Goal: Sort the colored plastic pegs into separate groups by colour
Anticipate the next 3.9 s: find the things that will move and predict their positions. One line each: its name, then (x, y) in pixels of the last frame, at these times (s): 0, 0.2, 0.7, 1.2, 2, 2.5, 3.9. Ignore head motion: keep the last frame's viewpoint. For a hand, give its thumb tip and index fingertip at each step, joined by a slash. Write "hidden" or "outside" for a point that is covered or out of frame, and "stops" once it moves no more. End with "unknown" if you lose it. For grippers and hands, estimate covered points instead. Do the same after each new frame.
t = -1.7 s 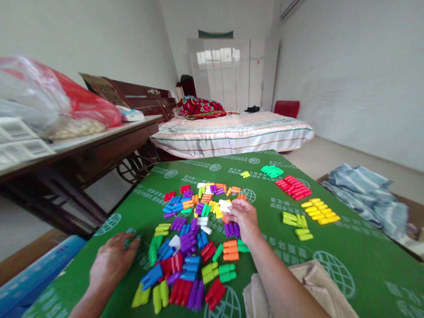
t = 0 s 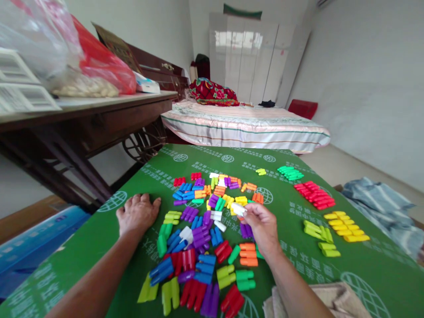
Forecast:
white peg block: (238, 209) (239, 210) (238, 211) (239, 202) (243, 174) stops
small lime peg block: (214, 183) (214, 183) (214, 183) (214, 183) (214, 183) (214, 183) (259, 176)
right hand: (243, 212)/(243, 211) (242, 212)/(243, 211) (241, 213)/(242, 212) (242, 204)/(243, 204) (244, 176)/(241, 178) (218, 183)/(212, 186) (264, 180)/(255, 171)

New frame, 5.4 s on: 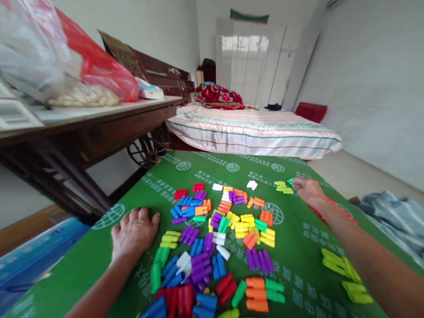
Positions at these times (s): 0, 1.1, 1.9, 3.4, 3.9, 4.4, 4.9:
lime three-peg block: (170, 239) (170, 239) (170, 239) (170, 239) (201, 210) (225, 188) (269, 186)
right hand: (295, 186)/(289, 184) (225, 222)/(225, 233) (221, 217)/(215, 221) (243, 200)/(241, 199) (171, 250)/(168, 252) (226, 197)/(223, 192) (273, 188)/(267, 183)

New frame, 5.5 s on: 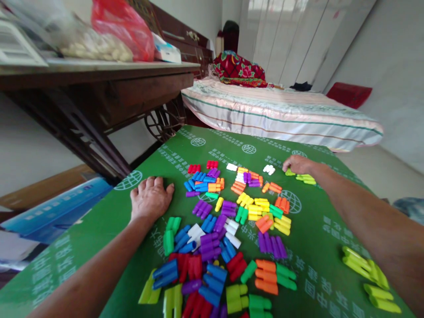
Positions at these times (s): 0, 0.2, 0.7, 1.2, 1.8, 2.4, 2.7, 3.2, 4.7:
lime two-peg block: (173, 302) (173, 302) (173, 302) (173, 302) (181, 301) (190, 299) (195, 299) (299, 164) hidden
right hand: (293, 171)/(284, 173) (294, 169)/(285, 172) (278, 164)/(272, 164) (205, 240)/(203, 250) outside outside outside/(183, 311) (295, 164)/(296, 158) (290, 167)/(291, 165)

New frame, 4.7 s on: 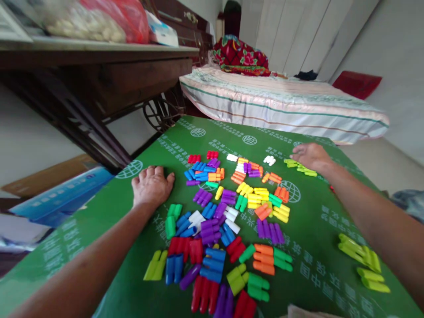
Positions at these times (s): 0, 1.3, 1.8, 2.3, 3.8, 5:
lime two-peg block: (238, 278) (285, 180) (294, 172) stops
right hand: (290, 158)/(290, 156) (286, 187)/(281, 180) (300, 176)/(295, 169) (297, 175)/(292, 169) (146, 305)/(145, 305) unknown

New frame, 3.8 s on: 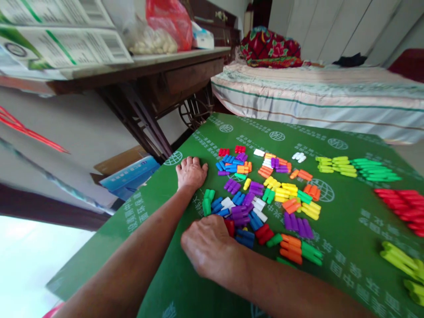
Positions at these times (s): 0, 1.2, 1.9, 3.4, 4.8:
yellow two-peg block: hidden hidden hidden (249, 246) (414, 241)
blue three-peg block: (245, 238) (245, 238) (245, 238) (264, 222) (270, 225)

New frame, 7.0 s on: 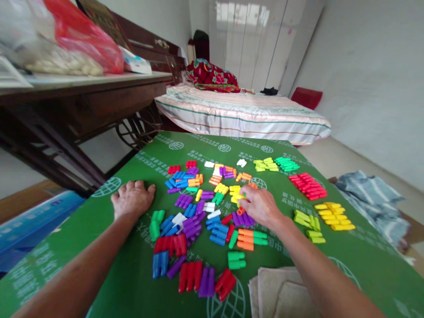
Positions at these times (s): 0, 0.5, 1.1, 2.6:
yellow peg block: (235, 190) (270, 221) (269, 224) (271, 231)
right hand: (242, 199)/(241, 195) (274, 229)/(272, 225) (273, 232)/(267, 218) (255, 206)/(255, 200)

